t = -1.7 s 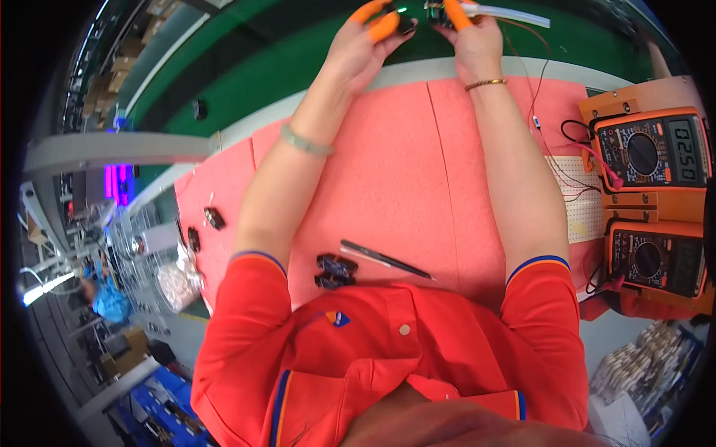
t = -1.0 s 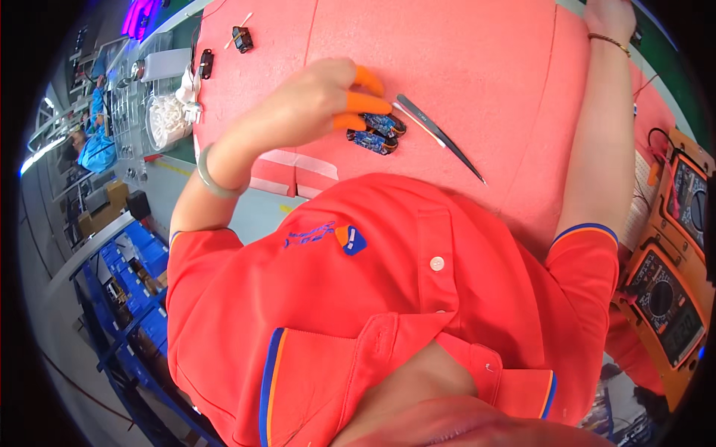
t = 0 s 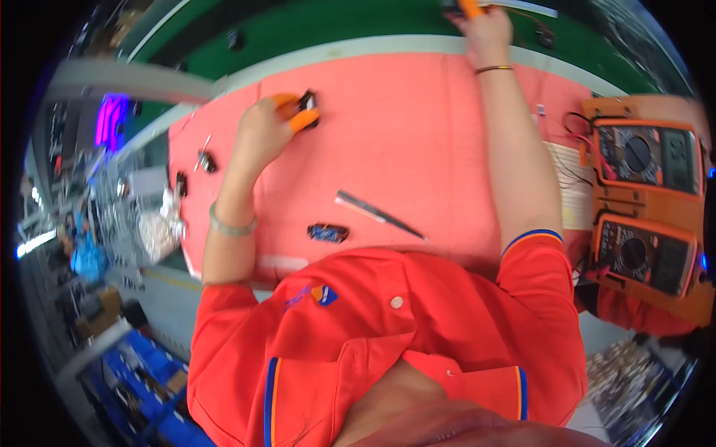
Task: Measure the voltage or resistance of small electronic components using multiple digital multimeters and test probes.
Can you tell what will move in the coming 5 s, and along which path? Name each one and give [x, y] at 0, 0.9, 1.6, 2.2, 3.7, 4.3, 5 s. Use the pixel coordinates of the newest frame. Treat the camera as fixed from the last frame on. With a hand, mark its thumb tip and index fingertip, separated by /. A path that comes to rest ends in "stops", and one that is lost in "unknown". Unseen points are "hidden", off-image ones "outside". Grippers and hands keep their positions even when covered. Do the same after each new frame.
wired test fixture with clear tube: [459, 7] outside outside [420, 13] outside outside outside
small black electronic module: [308, 110] outside outside [404, 17] [456, 8] [477, 10] [508, 15]
small black electronic module: [235, 39] [235, 39] [235, 39] [235, 39] [235, 39] [335, 3] outside
left hand: [301, 118]/[292, 105] [398, 2]/outside outside [415, 28]/[409, 6] outside [322, 16]/[314, 7] [401, 9]/[406, 1]
right hand: outside outside outside [434, 19]/[428, 8] outside outside outside

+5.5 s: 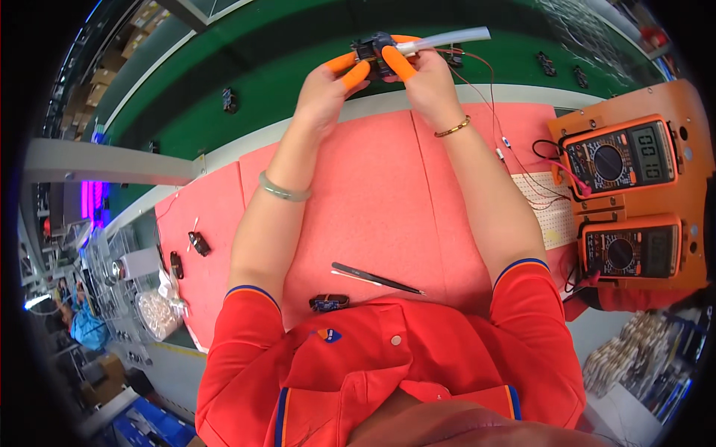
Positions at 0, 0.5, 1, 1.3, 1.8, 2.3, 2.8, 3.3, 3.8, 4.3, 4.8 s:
wired test fixture with clear tube: [385, 54] [420, 42] [418, 38] [420, 43] [400, 39] [391, 44] [380, 49] [390, 55] [395, 43] [422, 40] [427, 40]
small black electronic module: [366, 54] [364, 48] [365, 48] [363, 61] [521, 61] stops
small black electronic module: [228, 99] [228, 99] [228, 99] [228, 99] [286, 71] [377, 62] [381, 64] [366, 62] [351, 54] [358, 48] [374, 60]
left hand: [361, 67]/[363, 56] [367, 61]/[361, 33] [362, 53]/[365, 42] [369, 66]/[353, 48] [280, 85]/[275, 71] [350, 74]/[354, 61] [351, 73]/[355, 62] [364, 72]/[365, 63] [361, 72]/[356, 52] [351, 60]/[352, 41] [349, 61]/[330, 39]
right hand: [388, 52]/[386, 43] [426, 40]/[425, 28] [430, 38]/[427, 28] [429, 40]/[425, 28] [406, 43]/[413, 33] [391, 52]/[399, 43] [384, 54]/[388, 50] [394, 52]/[390, 47] [405, 47]/[404, 37] [434, 38]/[436, 33] [441, 41]/[439, 34]

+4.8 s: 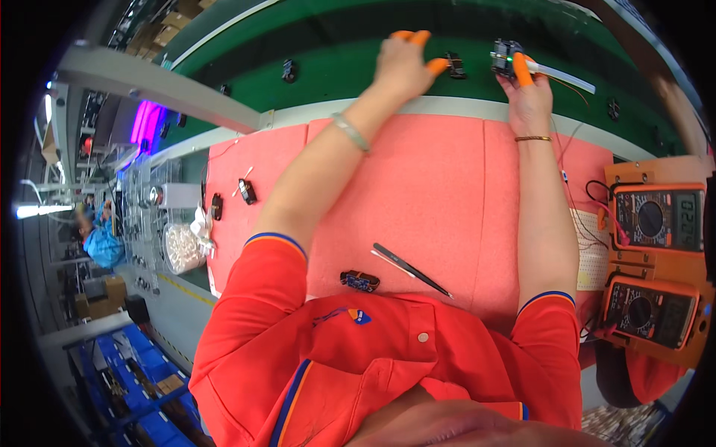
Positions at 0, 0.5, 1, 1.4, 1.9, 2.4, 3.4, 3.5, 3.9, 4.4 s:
wired test fixture with clear tube: [507, 58] [487, 56] [474, 56] [475, 61] [465, 57] [494, 58] [498, 61] [502, 61] [483, 53] [467, 57]
small black electronic module: [289, 70] [344, 52] [475, 71] [455, 62] [451, 64] [438, 45] [435, 64] stops
small black electronic module: [225, 91] [225, 91] [225, 91] [225, 91] [225, 91] [225, 91] [225, 91] [225, 91] [290, 68] [521, 93]
left hand: [430, 60]/[416, 35] [334, 62]/[330, 46] [441, 71]/[445, 60] [441, 68]/[443, 56] [446, 74]/[441, 53] [422, 47]/[434, 34] [431, 60]/[417, 43] [400, 49]/[389, 33] [278, 80]/[274, 65] [450, 75]/[453, 61]
right hand: [519, 61]/[519, 55] [486, 56]/[493, 52] [476, 59]/[482, 54] [470, 59]/[471, 57] [472, 62]/[475, 52] [502, 59]/[504, 52] [506, 58]/[507, 52] [510, 59]/[511, 52] [480, 54]/[487, 49] [474, 57]/[477, 54]

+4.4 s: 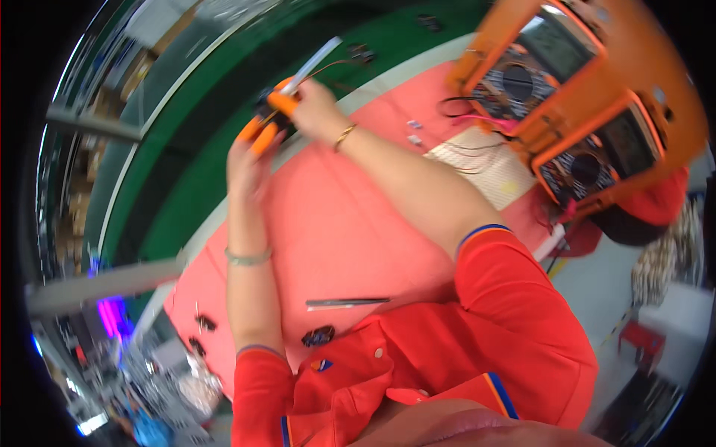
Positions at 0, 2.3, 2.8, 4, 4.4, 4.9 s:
wired test fixture with clear tube: [272, 102] hidden [284, 92] [272, 116] [264, 124] [289, 86]
small black electronic module: [318, 335] [320, 328] [211, 190] [259, 138] [254, 137] [242, 137]
left hand: [266, 129]/[266, 113] [309, 335]/[302, 327] [201, 202]/[197, 184] [245, 131]/[245, 125] [244, 129]/[242, 122] [233, 139]/[221, 112]
right hand: [275, 97]/[279, 91] [277, 79]/[278, 88] [280, 97]/[286, 90] [275, 115]/[269, 110] [268, 117]/[260, 110] [294, 81]/[288, 73]

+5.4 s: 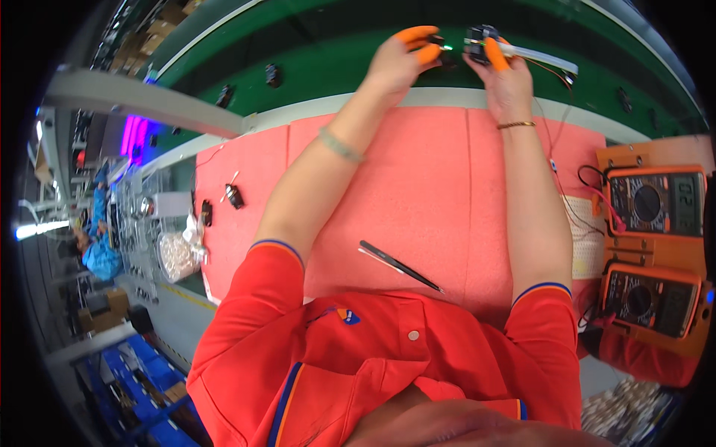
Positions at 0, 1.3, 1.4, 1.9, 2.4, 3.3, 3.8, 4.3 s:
wired test fixture with clear tube: [482, 44] [455, 44] [438, 49] [444, 53] [473, 45] [476, 50] [465, 51] [486, 48]
small black electronic module: [437, 48] hidden hidden hidden hidden hidden [568, 73] [568, 73]
small black electronic module: [272, 75] [445, 58] [442, 61] [429, 48] [415, 41] [407, 56] stops
small black electronic module: [224, 96] [224, 96] [224, 96] [224, 96] [224, 96] [224, 96] [359, 35] [372, 31]
left hand: [436, 48]/[436, 35] [422, 63]/[427, 50] [423, 65]/[429, 52] [417, 62]/[420, 50] [412, 55]/[408, 37] [355, 57]/[346, 43] [353, 57]/[351, 40] [365, 41]/[369, 33]
right hand: [491, 46]/[489, 37] [452, 51]/[456, 40] [446, 52]/[449, 44] [448, 55]/[446, 47] [473, 49]/[477, 37] [484, 52]/[485, 43] [478, 51]/[476, 43] [495, 48]/[492, 43]

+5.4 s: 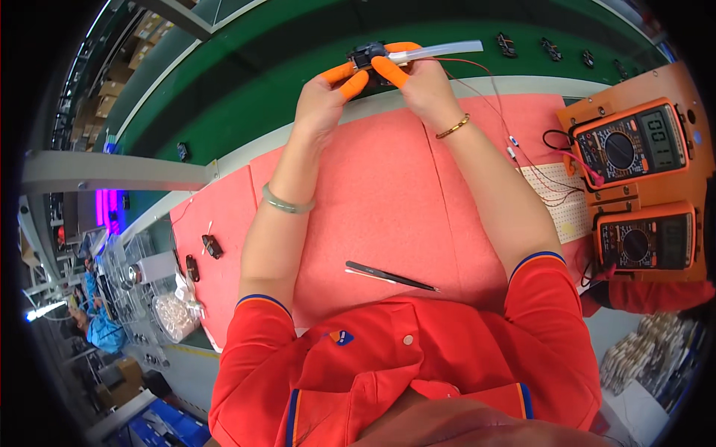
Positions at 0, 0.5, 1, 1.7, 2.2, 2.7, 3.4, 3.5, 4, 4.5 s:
wired test fixture with clear tube: [378, 59] [408, 49] [403, 48] [402, 51] [392, 49] [376, 57] [391, 57] [387, 56] [387, 55] [416, 40]
small black electronic module: [361, 60] [348, 54] [331, 67] [351, 75] [351, 75] hidden hidden hidden hidden hidden
small black electronic module: [182, 151] [182, 151] [182, 151] [229, 109] [353, 56] [377, 68] [361, 75] [361, 77] [366, 68] [331, 54]
left hand: [362, 77]/[360, 65] [340, 65]/[336, 44] [329, 70]/[323, 61] [241, 118]/[234, 111] [329, 66]/[325, 52] [356, 68]/[361, 58] [349, 64]/[354, 58] [352, 66]/[356, 60] [365, 75]/[361, 55] [332, 63]/[333, 43]
right hand: [380, 62]/[380, 55] [414, 44]/[414, 39] [411, 46]/[410, 39] [400, 48]/[400, 43] [392, 47]/[392, 43] [384, 56]/[383, 55] [394, 48]/[384, 48] [391, 51]/[384, 49] [395, 48]/[383, 41] [440, 32]/[428, 29]

